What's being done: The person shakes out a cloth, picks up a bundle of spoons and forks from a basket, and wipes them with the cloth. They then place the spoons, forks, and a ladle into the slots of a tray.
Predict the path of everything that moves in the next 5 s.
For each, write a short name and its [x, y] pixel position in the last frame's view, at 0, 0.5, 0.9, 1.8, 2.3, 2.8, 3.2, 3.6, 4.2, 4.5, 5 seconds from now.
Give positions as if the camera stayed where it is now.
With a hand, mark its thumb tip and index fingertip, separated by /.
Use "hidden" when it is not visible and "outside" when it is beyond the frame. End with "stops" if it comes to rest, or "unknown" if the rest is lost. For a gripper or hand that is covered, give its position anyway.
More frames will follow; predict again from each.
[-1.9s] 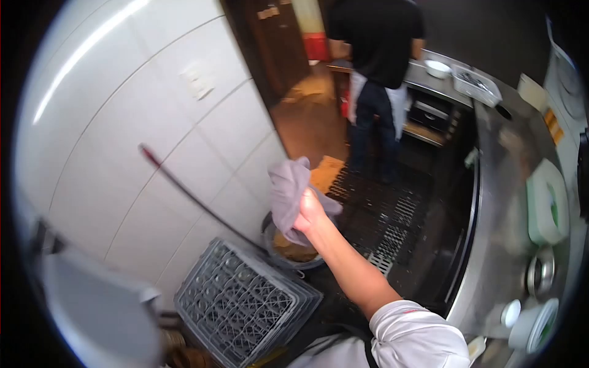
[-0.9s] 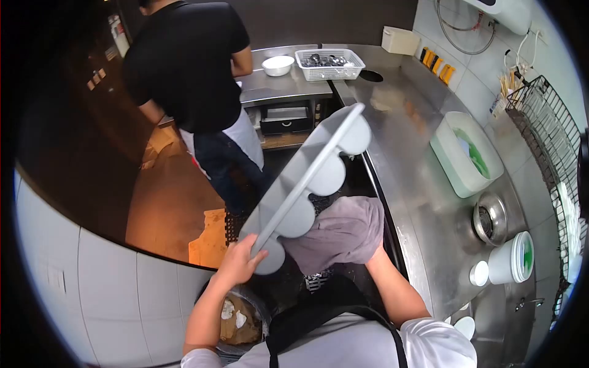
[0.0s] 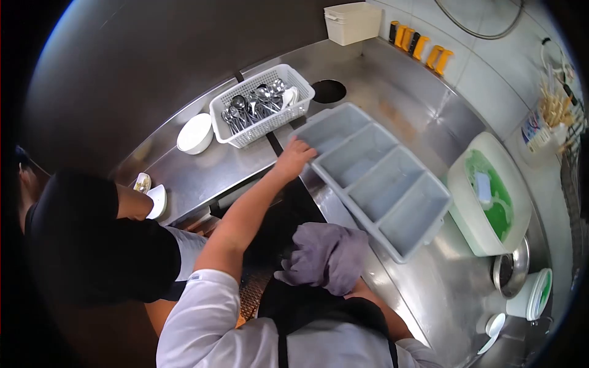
gray four-slot cutlery tray: [373, 179] [360, 156] stops
purple-gray cloth: [327, 258] [314, 158] [308, 67] [290, 27] [275, 39] [283, 48] [260, 43] [220, 73] [239, 124] [222, 128] [219, 130]
left hand: [305, 158]/[313, 154] [286, 154]/[309, 148] [271, 71]/[275, 66] [245, 27]/[243, 14] [203, 30]/[205, 29] [200, 39]/[200, 40] [267, 21]/[286, 30] [208, 46]/[221, 49] [210, 117]/[220, 119] [216, 120]/[226, 122] [213, 123]/[221, 124]
right hand: [309, 251]/[308, 244] [311, 145]/[315, 143] [348, 45]/[350, 46] outside [363, 18]/[382, 16] [456, 35]/[451, 25] [215, 0]/outside [264, 99]/[267, 98] [316, 75]/[319, 65] [231, 123]/[245, 112] [233, 125]/[244, 107]

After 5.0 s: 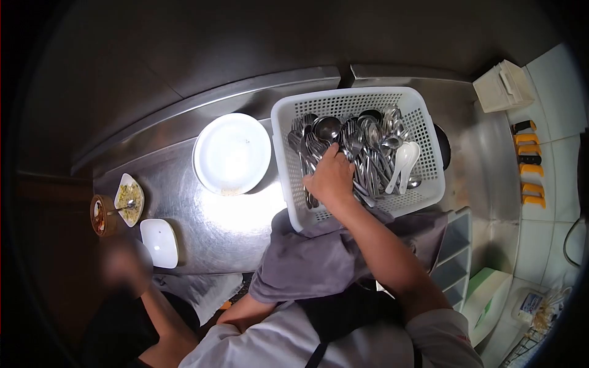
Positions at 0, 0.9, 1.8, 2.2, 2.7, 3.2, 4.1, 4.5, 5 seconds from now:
purple-gray cloth: [322, 259] [327, 251] [351, 232] [395, 253] [397, 280] [410, 304] [491, 319] [470, 307] [448, 325]
bundle of steel spoons and forks: [348, 156] [360, 136] [428, 149] [445, 224] [428, 280] [432, 293] [567, 231] [533, 233] [478, 236]
left hand: [309, 234]/[315, 221] [305, 233]/[313, 217] [353, 224]/[354, 200] [433, 247]/[439, 228] [396, 306]/[414, 279] [428, 287]/[435, 300] [440, 332]/[463, 331] [512, 272]/[529, 248] [466, 255]/[474, 246]
right hand: [312, 176]/[338, 147] [342, 151]/[339, 135] [418, 156]/[421, 144] [450, 233]/[450, 218] [411, 311]/[438, 292] [454, 307]/[462, 294] [490, 350]/[495, 318] [423, 346]/[430, 336] [424, 365]/[430, 361]

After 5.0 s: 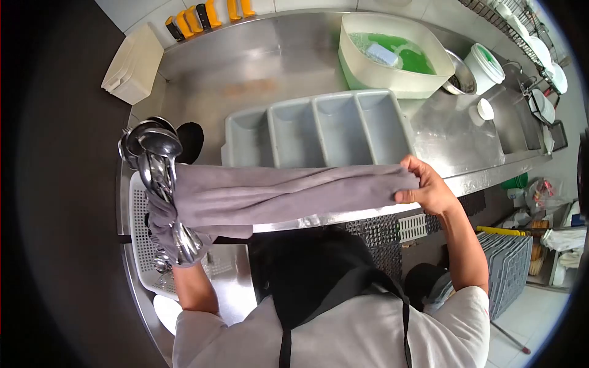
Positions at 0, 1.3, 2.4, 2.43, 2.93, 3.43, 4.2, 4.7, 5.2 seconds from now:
purple-gray cloth: [281, 193] [276, 221] [261, 235] [261, 234] [253, 241] [255, 234] [279, 236] [283, 236] [253, 241]
bundle of steel spoons and forks: [161, 179] [267, 202] [247, 214] [248, 214] [239, 218] [243, 211] [266, 221] [269, 212] [231, 223]
small steel ladle: hidden [283, 185] [290, 182] [290, 181] [286, 160] [255, 154] stops
small steel ladle: hidden hidden hidden hidden hidden hidden [304, 200] [325, 179] [276, 167]
left hand: [167, 202]/[162, 192] [285, 228]/[288, 227] [267, 240]/[269, 244] [269, 240]/[270, 244] [260, 243]/[262, 245] [266, 240]/[264, 229] [274, 244]/[295, 228] [295, 248]/[296, 233] [257, 250]/[258, 244]
right hand: [396, 198]/[402, 178] [287, 165]/[281, 161] [274, 163]/[271, 164] [273, 166]/[270, 166] [258, 194]/[257, 188] [255, 216]/[254, 206] [300, 204]/[297, 182] [320, 157]/[317, 154] [262, 197]/[256, 194]

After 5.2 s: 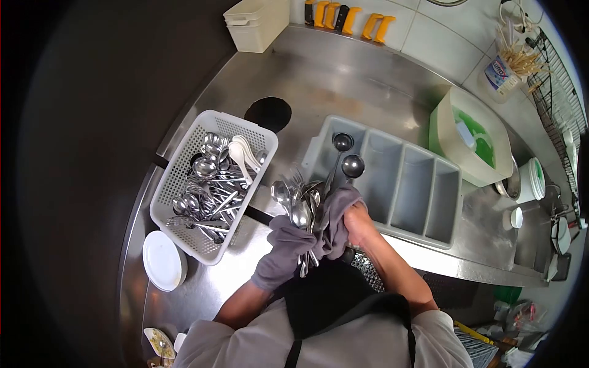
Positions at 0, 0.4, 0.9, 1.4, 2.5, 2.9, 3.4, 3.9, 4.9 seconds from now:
purple-gray cloth: [308, 235] [327, 231] [347, 239] [327, 235] [311, 240] [334, 239] [339, 241] [350, 244] [384, 250]
bundle of steel spoons and forks: [299, 210] [323, 217] [334, 220] [322, 207] [310, 206] [337, 210] [346, 208] [348, 211] [405, 223]
small steel ladle: [345, 182] [338, 162] stops
small steel ladle: hidden [344, 206] [391, 193] [359, 208] [339, 163] stops
steel spoon: hidden hidden hidden hidden hidden [362, 221] [377, 194] [383, 171] [383, 171]
slender steel teaspoon: hidden hidden hidden hidden hidden hidden hidden [368, 233] [428, 223]
left hand: [310, 245]/[314, 240] [335, 257]/[343, 254] [332, 255]/[337, 233] [330, 240]/[329, 234] [315, 243]/[318, 236] [343, 244]/[339, 238] [357, 247]/[357, 243] [358, 250]/[356, 241] [398, 259]/[396, 263]
right hand: [337, 201]/[331, 197] [353, 197]/[364, 178] [412, 182]/[412, 176] [374, 189]/[371, 182] [336, 225]/[333, 217] [371, 209]/[368, 205] [369, 219]/[364, 215] [390, 218]/[385, 213] [429, 237]/[421, 233]

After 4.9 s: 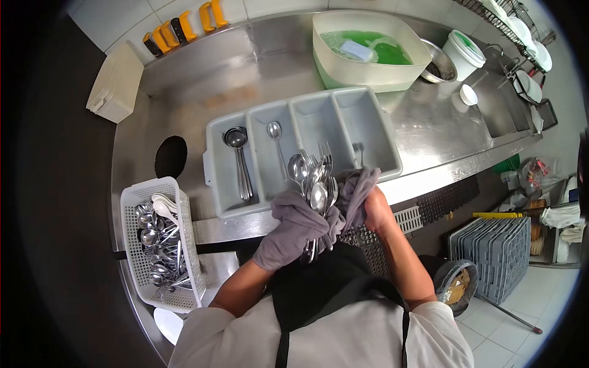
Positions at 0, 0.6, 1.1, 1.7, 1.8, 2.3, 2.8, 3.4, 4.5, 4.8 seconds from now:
purple-gray cloth: [313, 223] [323, 224] [305, 220] [299, 228] [306, 218] [289, 227] [294, 219] [292, 224] [298, 231] [279, 249]
bundle of steel spoons and forks: [315, 186] [310, 190] [287, 188] [283, 187] [291, 190] [281, 191] [273, 192] [289, 192] [273, 223] [250, 224]
slender steel teaspoon: [360, 161] [354, 131] stops
steel fork: hidden [345, 207] [331, 204] [327, 195] [331, 200] [315, 156] [318, 141] stops
large steel fork: hidden hidden hidden hidden hidden hidden [323, 186] [317, 179] [356, 183] [331, 180]
left hand: [328, 226]/[331, 229] [324, 231]/[328, 225] [304, 232]/[309, 229] [298, 237]/[304, 229] [305, 239]/[313, 232] [294, 235]/[298, 230] [283, 226]/[280, 225] [299, 223]/[299, 223] [284, 240]/[279, 226] [265, 246]/[275, 250]
right hand: [359, 180]/[349, 181] [365, 184]/[361, 177] [328, 201]/[324, 192] [334, 191]/[329, 194] [339, 182]/[334, 186] [318, 190]/[312, 185] [342, 170]/[339, 165] [318, 188]/[312, 187] [356, 186]/[348, 179] [327, 214]/[322, 207]

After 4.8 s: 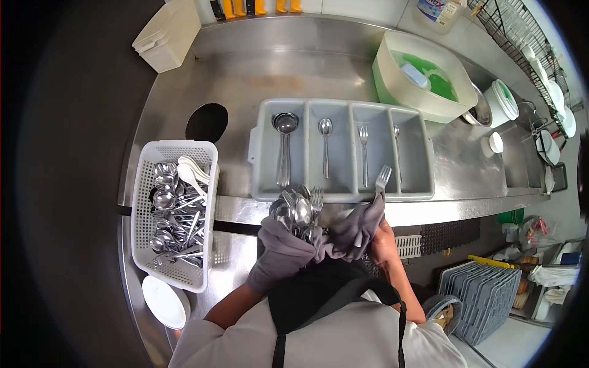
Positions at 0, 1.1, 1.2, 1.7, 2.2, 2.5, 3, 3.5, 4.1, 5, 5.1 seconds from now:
purple-gray cloth: [318, 244] [377, 239] [383, 238] [378, 224] [369, 208] [369, 215] [335, 210] [431, 215] [397, 218] [403, 217] [403, 217]
bundle of steel spoons and forks: [298, 212] [353, 207] [358, 206] [359, 185] [376, 170] [347, 183] [288, 211] [389, 171] [422, 186] [396, 189] [398, 193]
slender steel teaspoon: [399, 149] [399, 149] [399, 149] [399, 149] [398, 140] [402, 118] hidden hidden hidden hidden hidden
large steel fork: [379, 189] [418, 185] [419, 182] [387, 185] [398, 180] [371, 191] [317, 215] [411, 191] [410, 215] [421, 162] [422, 151]
left hand: [309, 238]/[318, 244] [371, 222]/[365, 217] [377, 220]/[370, 216] [382, 211]/[383, 209] [401, 194]/[402, 189] [373, 214]/[371, 203] [321, 230]/[323, 226] [404, 218]/[409, 206] [426, 212]/[426, 204] [397, 228]/[404, 219] [399, 225]/[404, 218]
right hand: [368, 219]/[363, 212] [423, 214]/[415, 217] [425, 210]/[418, 215] [402, 219]/[395, 221] [403, 152]/[402, 153] [399, 146]/[403, 148] [396, 139]/[371, 134] [476, 202]/[467, 190] [420, 187]/[413, 183] [436, 186]/[426, 180] [436, 189]/[426, 182]

